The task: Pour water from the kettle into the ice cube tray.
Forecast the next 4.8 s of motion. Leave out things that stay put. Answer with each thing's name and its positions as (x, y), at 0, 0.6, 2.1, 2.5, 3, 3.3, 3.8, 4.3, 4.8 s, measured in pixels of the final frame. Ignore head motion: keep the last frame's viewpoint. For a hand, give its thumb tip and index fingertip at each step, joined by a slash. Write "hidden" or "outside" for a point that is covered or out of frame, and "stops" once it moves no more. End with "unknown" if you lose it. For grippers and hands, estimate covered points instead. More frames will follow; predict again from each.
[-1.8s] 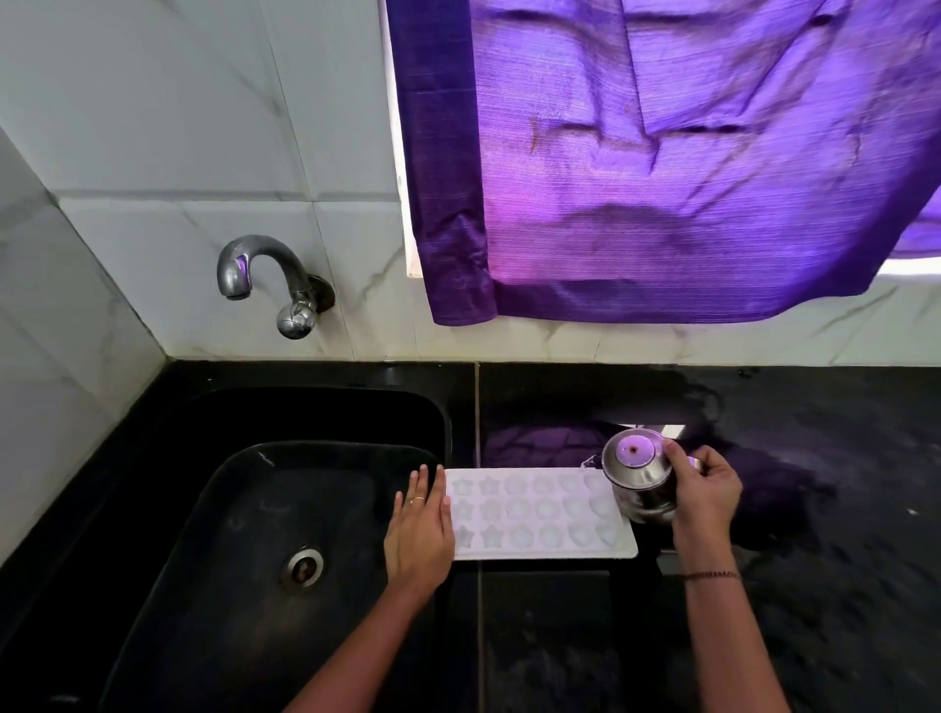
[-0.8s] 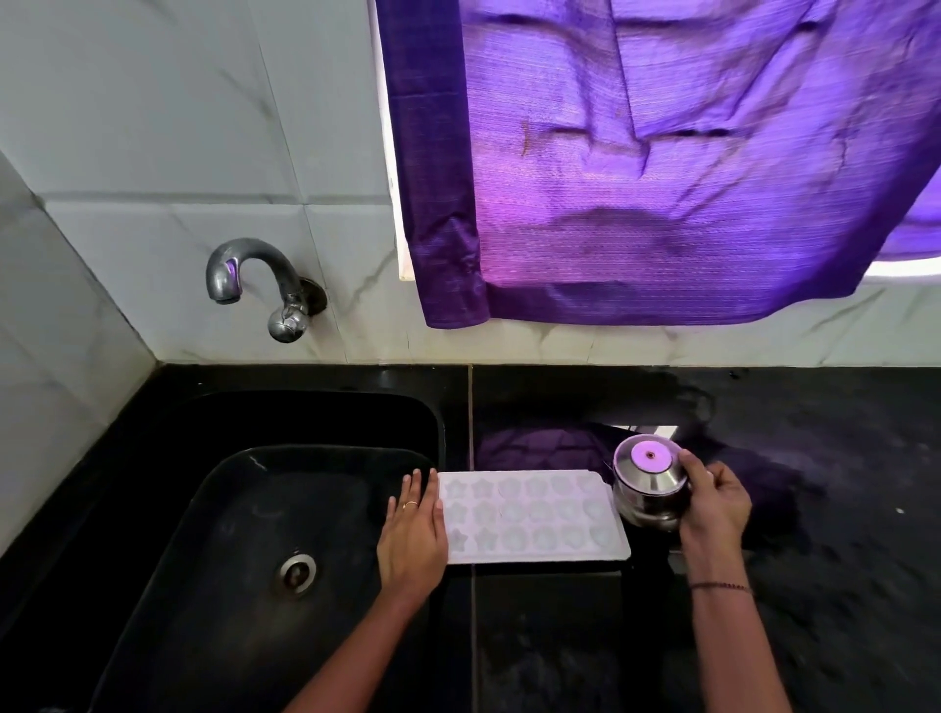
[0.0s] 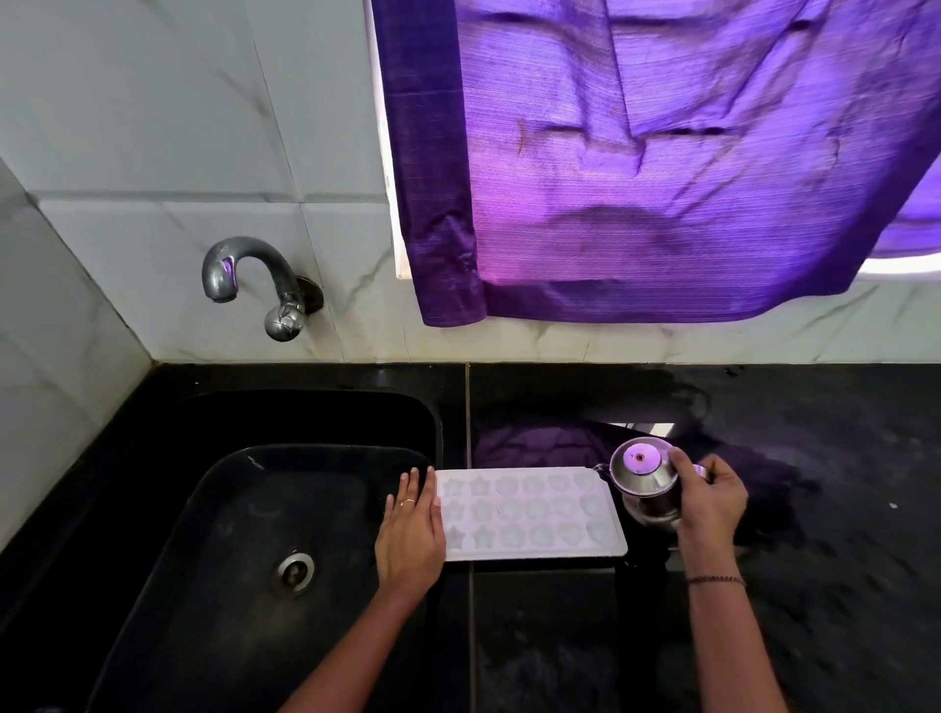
small steel kettle: (648, 479) (650, 480) (661, 503) (648, 493) (638, 490) (636, 491) (636, 490) (626, 483) (612, 482)
right hand: (671, 449)/(700, 479) (676, 454)/(705, 485) (691, 474)/(723, 511) (677, 463)/(708, 500) (663, 459)/(694, 490) (660, 459)/(691, 489) (661, 459)/(691, 489) (653, 451)/(685, 482) (632, 448)/(664, 475)

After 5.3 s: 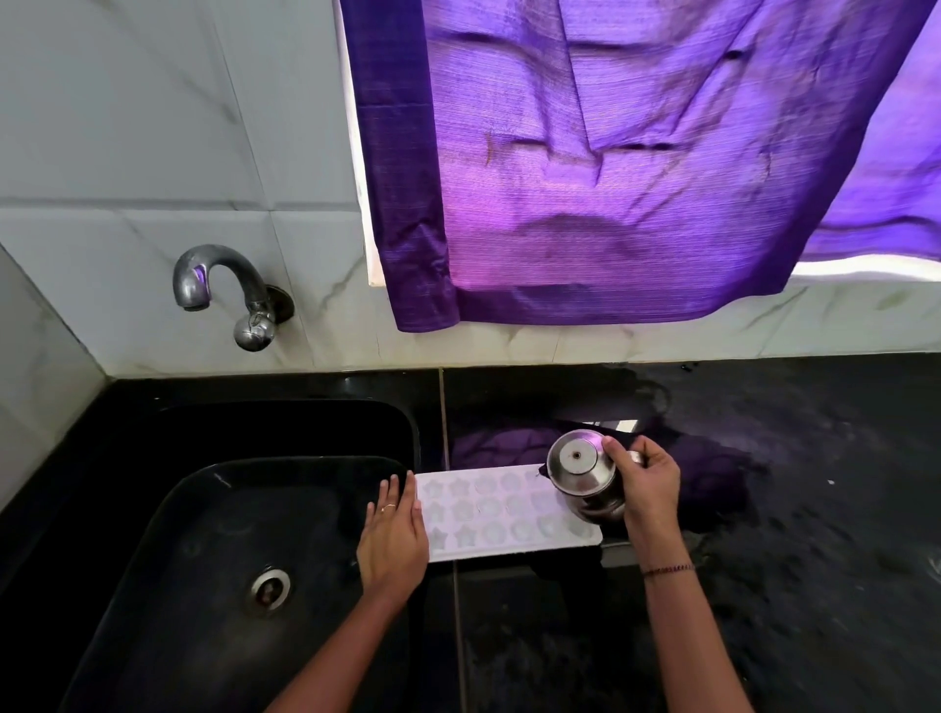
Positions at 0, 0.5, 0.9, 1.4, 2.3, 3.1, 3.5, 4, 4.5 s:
small steel kettle: (587, 473) (575, 469) (553, 473) (553, 469) (527, 471) (520, 468) (495, 477) (488, 479) (505, 479)
right hand: (601, 440)/(632, 463) (595, 436)/(626, 460) (566, 437)/(598, 462) (567, 434)/(597, 459) (541, 435)/(569, 460) (540, 432)/(566, 455) (509, 440)/(535, 462) (499, 440)/(519, 463) (522, 442)/(545, 462)

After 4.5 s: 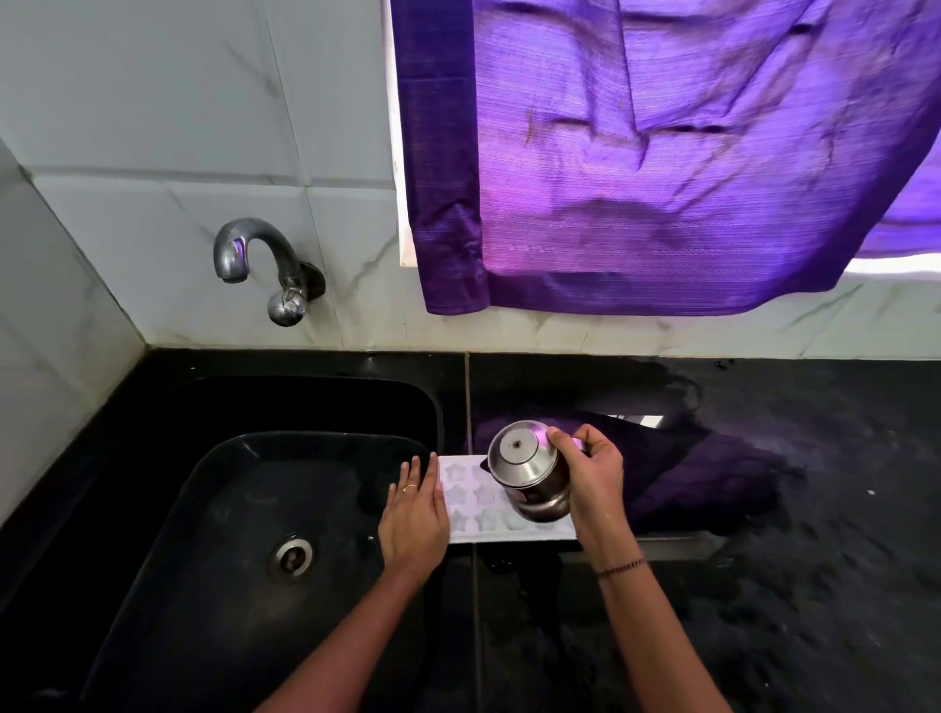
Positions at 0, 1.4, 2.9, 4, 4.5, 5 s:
small steel kettle: (529, 468) (521, 495) (555, 488) (580, 491) (585, 489) (618, 485)
right hand: (548, 431)/(571, 452) (538, 458)/(564, 484) (575, 455)/(598, 484) (597, 456)/(618, 488) (605, 454)/(632, 488) (641, 451)/(668, 486)

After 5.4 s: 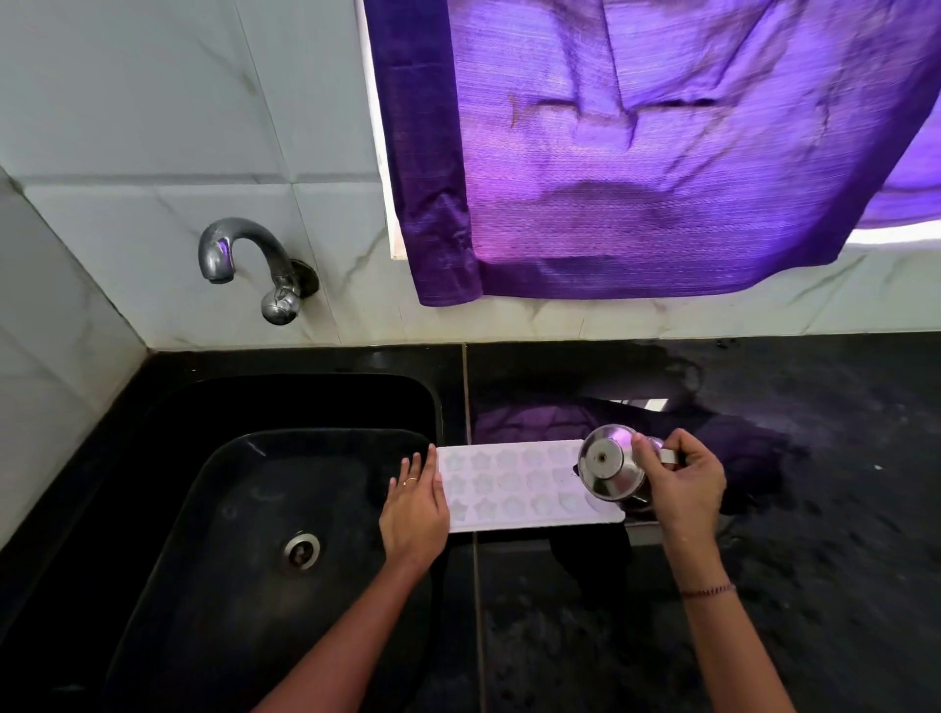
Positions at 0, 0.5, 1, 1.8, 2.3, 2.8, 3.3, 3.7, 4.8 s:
small steel kettle: (617, 468) (617, 465) (636, 467) (653, 476) (665, 482) (666, 481) (573, 457) (519, 413) (506, 396)
left hand: (431, 474)/(426, 444) (433, 475)/(425, 444) (432, 474)/(426, 444) (434, 477)/(427, 446) (434, 474)/(427, 443) (437, 473)/(429, 442) (517, 435)/(514, 426) (503, 387)/(506, 387) (433, 434)/(424, 423)
right hand: (635, 435)/(662, 468) (638, 432)/(663, 466) (656, 433)/(687, 469) (673, 442)/(698, 476) (685, 448)/(711, 484) (688, 447)/(718, 484) (606, 428)/(634, 454) (547, 382)/(551, 377) (588, 420)/(592, 414)

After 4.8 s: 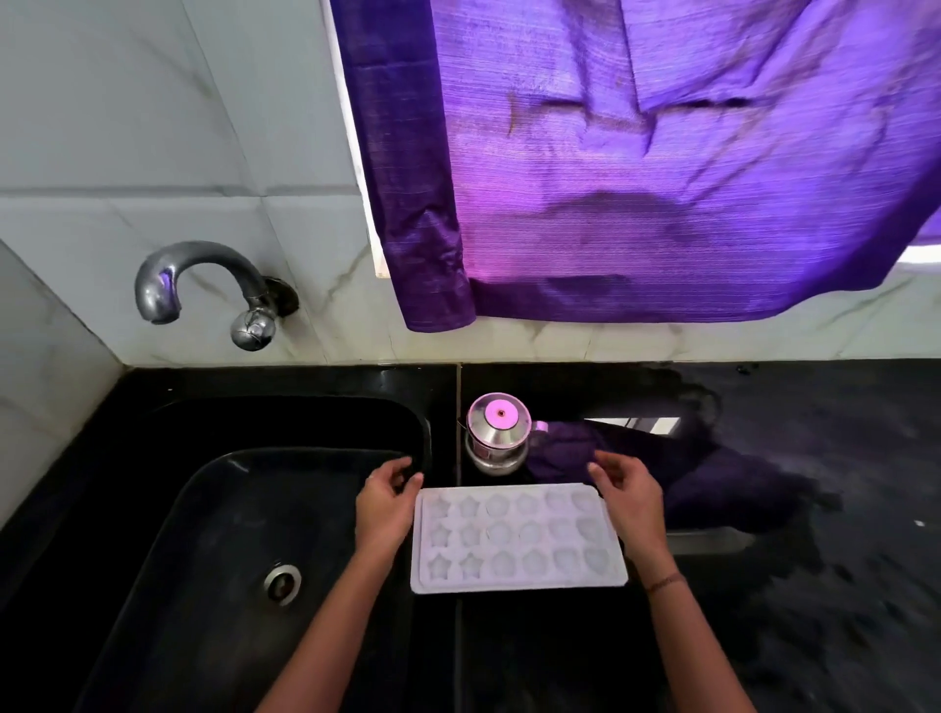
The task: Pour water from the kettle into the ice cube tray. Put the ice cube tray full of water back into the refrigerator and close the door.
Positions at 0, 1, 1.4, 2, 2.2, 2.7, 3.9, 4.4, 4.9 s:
white ice cube tray: (516, 537) (467, 564) (344, 658) outside outside hidden hidden hidden hidden
left hand: (417, 476)/(409, 460) (359, 592)/(357, 584) outside outside outside unknown
right hand: (590, 464)/(596, 455) (570, 553)/(564, 542) (462, 594)/(454, 585) outside outside outside unknown

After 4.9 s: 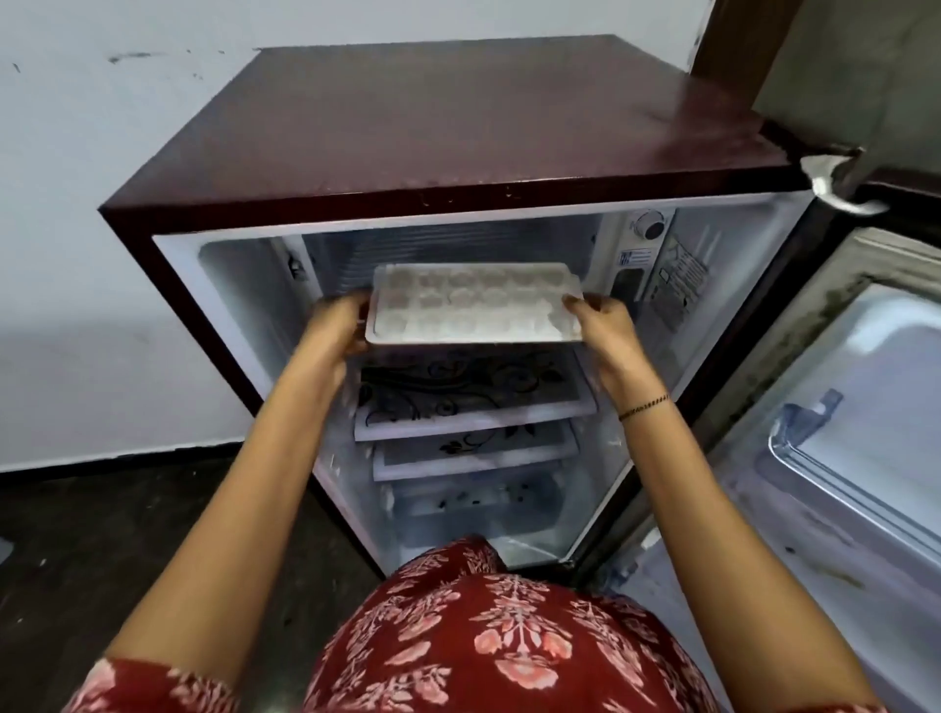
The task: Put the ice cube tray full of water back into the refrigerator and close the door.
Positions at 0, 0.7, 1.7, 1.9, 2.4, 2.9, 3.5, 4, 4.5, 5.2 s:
white ice cube tray: (475, 303) (453, 248) stops
maroon refrigerator door: (831, 515) (831, 515) (831, 515) (831, 515) (831, 515) (831, 515) (831, 515) (885, 563) (853, 603) (680, 630)
left hand: (369, 287)/(379, 293) (379, 220)/(390, 236) (433, 295)/(406, 272) (446, 328)/(412, 298) (500, 514)/(443, 453) outside unknown
right hand: (564, 297)/(560, 298) (532, 232)/(532, 240) (466, 283)/(465, 258) (476, 317)/(476, 291) (545, 489)/(536, 433) outside/(806, 670) unknown

